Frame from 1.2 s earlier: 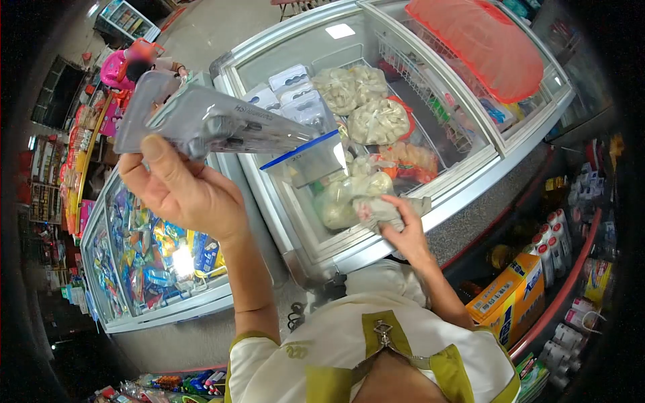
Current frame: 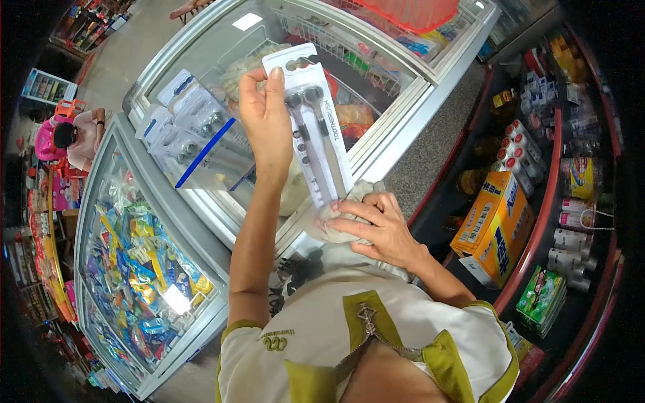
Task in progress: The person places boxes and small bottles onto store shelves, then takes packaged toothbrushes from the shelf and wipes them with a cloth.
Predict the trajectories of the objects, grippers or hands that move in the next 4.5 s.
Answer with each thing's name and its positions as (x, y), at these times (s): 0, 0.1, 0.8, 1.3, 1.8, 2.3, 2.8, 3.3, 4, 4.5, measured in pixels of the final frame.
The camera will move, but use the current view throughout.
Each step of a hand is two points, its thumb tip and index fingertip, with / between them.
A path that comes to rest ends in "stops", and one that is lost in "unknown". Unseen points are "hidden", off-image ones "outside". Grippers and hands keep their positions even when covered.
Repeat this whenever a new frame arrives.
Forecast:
gray cloth with red print: (351, 210) (352, 221) (351, 123) (369, 105) (406, 87) (441, 111) (355, 163) (370, 158) (365, 192) (368, 182)
toothbrush twin pack, lilac and beige brushes: (312, 129) (310, 139) (343, 198) (348, 193) (368, 183) (373, 170) (333, 153) (322, 148) (314, 143) (313, 143)
left hand: (276, 69)/(279, 71) (266, 73)/(270, 74) (340, 130)/(347, 113) (340, 163)/(350, 155) (365, 177)/(367, 162) (364, 164)/(370, 145) (313, 132)/(344, 122) (329, 103)/(359, 95) (303, 127)/(299, 124) (292, 127)/(281, 101)
right hand: (356, 245)/(336, 223) (365, 248)/(345, 230) (353, 146)/(359, 91) (370, 116)/(373, 87) (425, 99)/(420, 70) (468, 109)/(451, 85) (351, 187)/(363, 139) (376, 171)/(384, 125) (369, 191)/(364, 169) (372, 175)/(372, 154)

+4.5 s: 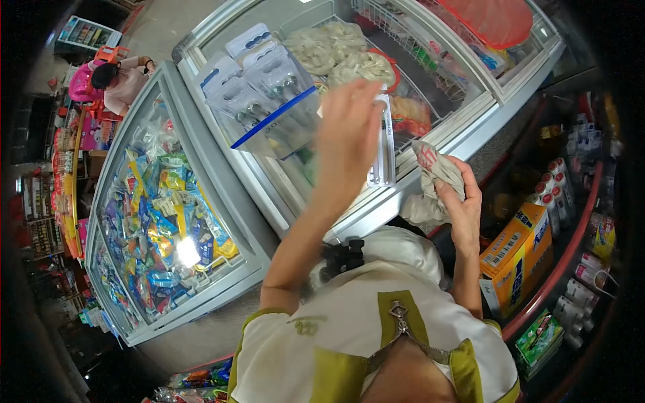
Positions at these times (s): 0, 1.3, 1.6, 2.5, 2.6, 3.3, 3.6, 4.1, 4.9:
gray cloth with red print: (433, 187) (440, 185) (461, 160) (395, 230) (397, 227) (469, 188) (457, 155) (481, 163) (382, 198)
toothbrush twin pack, green and beige brushes: hidden (198, 178) (396, 180) (406, 203) (412, 197) (411, 171) (425, 206) (413, 185) (381, 134)
left hand: (378, 113)/(375, 84) (36, 176)/(52, 140) (391, 105)/(381, 93) (391, 187)/(421, 203) (398, 178)/(430, 200) (397, 155)/(422, 179) (424, 184)/(437, 212) (404, 162)/(418, 176) (371, 136)/(393, 133)
right hand: (439, 182)/(443, 160) (446, 186)/(451, 162) (458, 190)/(478, 144) (404, 257)/(396, 232) (406, 253)/(399, 231) (469, 208)/(479, 179) (464, 179)/(468, 152) (503, 162)/(497, 141) (388, 217)/(389, 187)

